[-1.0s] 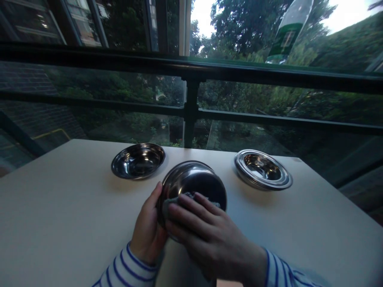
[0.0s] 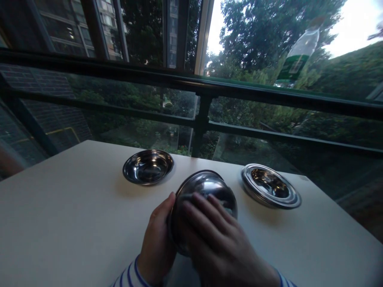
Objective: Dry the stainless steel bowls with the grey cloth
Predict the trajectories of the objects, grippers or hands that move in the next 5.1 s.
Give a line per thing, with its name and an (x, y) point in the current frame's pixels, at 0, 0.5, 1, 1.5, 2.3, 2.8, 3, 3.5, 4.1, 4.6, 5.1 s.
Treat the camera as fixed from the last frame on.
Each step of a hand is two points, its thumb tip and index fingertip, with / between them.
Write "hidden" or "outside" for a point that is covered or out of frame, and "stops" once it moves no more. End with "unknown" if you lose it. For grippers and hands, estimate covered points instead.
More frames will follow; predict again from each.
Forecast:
stainless steel bowl: (200, 203) (200, 203) (201, 212) (199, 212) (203, 203) (193, 201) (188, 196) (186, 201) (202, 228) (198, 204) (208, 209)
grey cloth: (200, 207) (200, 207) (231, 219) (234, 216) (208, 205) (202, 215) (203, 214) (227, 216) (227, 214) (211, 201) (209, 203)
left hand: (180, 194)/(187, 196) (182, 196)/(188, 203) (184, 197)/(190, 202) (178, 193)/(185, 189) (180, 197)/(187, 196) (168, 194)/(180, 191) (160, 189)/(174, 178) (160, 190)/(169, 176) (186, 198)/(194, 191) (175, 194)/(184, 187) (183, 199)/(190, 193)
right hand: (195, 239)/(179, 218) (201, 233)/(187, 213) (224, 199)/(212, 180) (229, 190)/(218, 175) (186, 245)/(174, 227) (182, 250)/(167, 237) (187, 247)/(170, 238) (229, 204)/(224, 177) (222, 214)/(206, 190) (197, 246)/(180, 222) (192, 242)/(180, 214)

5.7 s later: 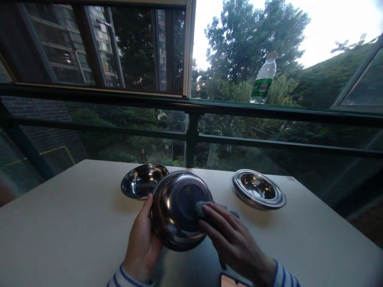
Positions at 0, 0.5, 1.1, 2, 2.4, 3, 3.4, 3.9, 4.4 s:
stainless steel bowl: (182, 210) (193, 204) (206, 213) (219, 235) stops
grey cloth: (206, 210) (251, 235) (260, 233) (232, 192) (217, 193) (227, 187) (260, 187) (279, 193) (249, 198)
left hand: (158, 197)/(168, 191) (182, 196)/(186, 198) (223, 237)/(220, 236) (233, 189)/(236, 181) (215, 188)/(221, 184) (227, 186)/(227, 180) (224, 164)/(222, 160) (249, 151)/(243, 147) (231, 137)/(224, 146)
right hand: (214, 236)/(199, 225) (251, 212)/(244, 198) (262, 207)/(253, 194) (250, 176)/(239, 167) (230, 185)/(224, 170) (238, 179)/(230, 173) (284, 180)/(268, 170) (320, 182)/(295, 176) (323, 181)/(311, 187)

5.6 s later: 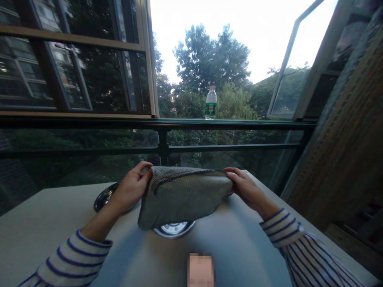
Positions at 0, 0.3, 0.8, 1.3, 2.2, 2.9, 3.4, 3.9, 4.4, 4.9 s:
grey cloth: (183, 195) (179, 214) (173, 193) (172, 194) (180, 206) (171, 209) (178, 213) (175, 209) (175, 220) (196, 211)
left hand: (158, 169)/(157, 167) (160, 175)/(157, 176) (161, 179)/(160, 170) (151, 180)/(150, 174) (158, 184)/(157, 188) (166, 195)/(167, 188) (169, 197)/(170, 189) (168, 212)/(172, 201) (169, 211)/(170, 201) (153, 210)/(153, 214)
right hand: (226, 172)/(224, 170) (218, 175)/(217, 174) (211, 190)/(210, 174) (210, 190)/(206, 182) (201, 186)/(201, 190) (190, 202)/(188, 182) (188, 200)/(185, 193) (186, 214)/(179, 199) (191, 233)/(178, 203) (197, 208)/(195, 205)

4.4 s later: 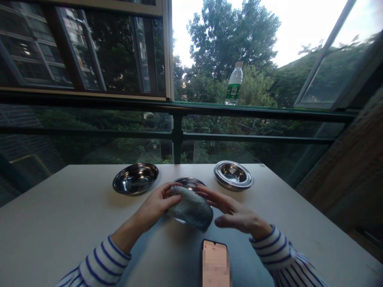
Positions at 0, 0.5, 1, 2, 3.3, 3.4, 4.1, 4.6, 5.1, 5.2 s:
stainless steel bowl: (189, 191) (189, 191) (181, 197) (178, 198) (173, 202) (171, 203) (174, 205) (173, 203) (171, 207) (172, 207)
grey cloth: (191, 206) (210, 199) (186, 212) (168, 215) hidden hidden (168, 203) (170, 226) (189, 235) (199, 204)
left hand: (185, 197)/(185, 187) (167, 194)/(167, 197) (172, 203)/(171, 194) (166, 201)/(167, 191) (166, 204)/(172, 200) (166, 204)/(171, 200) (167, 205)/(172, 201) (165, 205)/(169, 203) (165, 204)/(169, 199) (167, 204)/(172, 200)
right hand: (209, 222)/(195, 191) (212, 197)/(209, 193) (193, 219)/(185, 208) (174, 234)/(164, 210) unknown

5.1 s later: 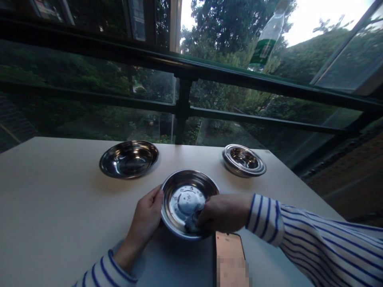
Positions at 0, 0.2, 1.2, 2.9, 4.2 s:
stainless steel bowl: (191, 204) (193, 204) (191, 202) (191, 196) (192, 196)
grey cloth: (194, 222) (204, 189) (198, 184) (204, 199) (180, 166)
right hand: (209, 221)/(205, 228) (212, 195)/(214, 199) (203, 194)/(205, 198) (214, 204)/(210, 207) (184, 171)/(177, 169)

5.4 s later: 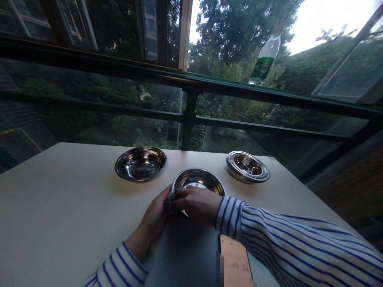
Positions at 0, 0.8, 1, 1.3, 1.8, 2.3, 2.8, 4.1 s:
stainless steel bowl: (198, 191) (198, 196) (197, 194) (197, 195) (195, 197) (196, 198) (195, 202) (201, 193)
grey cloth: (171, 202) (199, 210) (202, 209) (221, 203) (221, 197) (209, 172) (176, 174) (172, 192)
right hand: (184, 211)/(176, 213) (206, 234)/(197, 229) (208, 236)/(199, 229) (224, 224)/(212, 217) (231, 215)/(216, 206) (215, 181)/(206, 178) (180, 184)/(173, 183) (171, 210)/(168, 202)

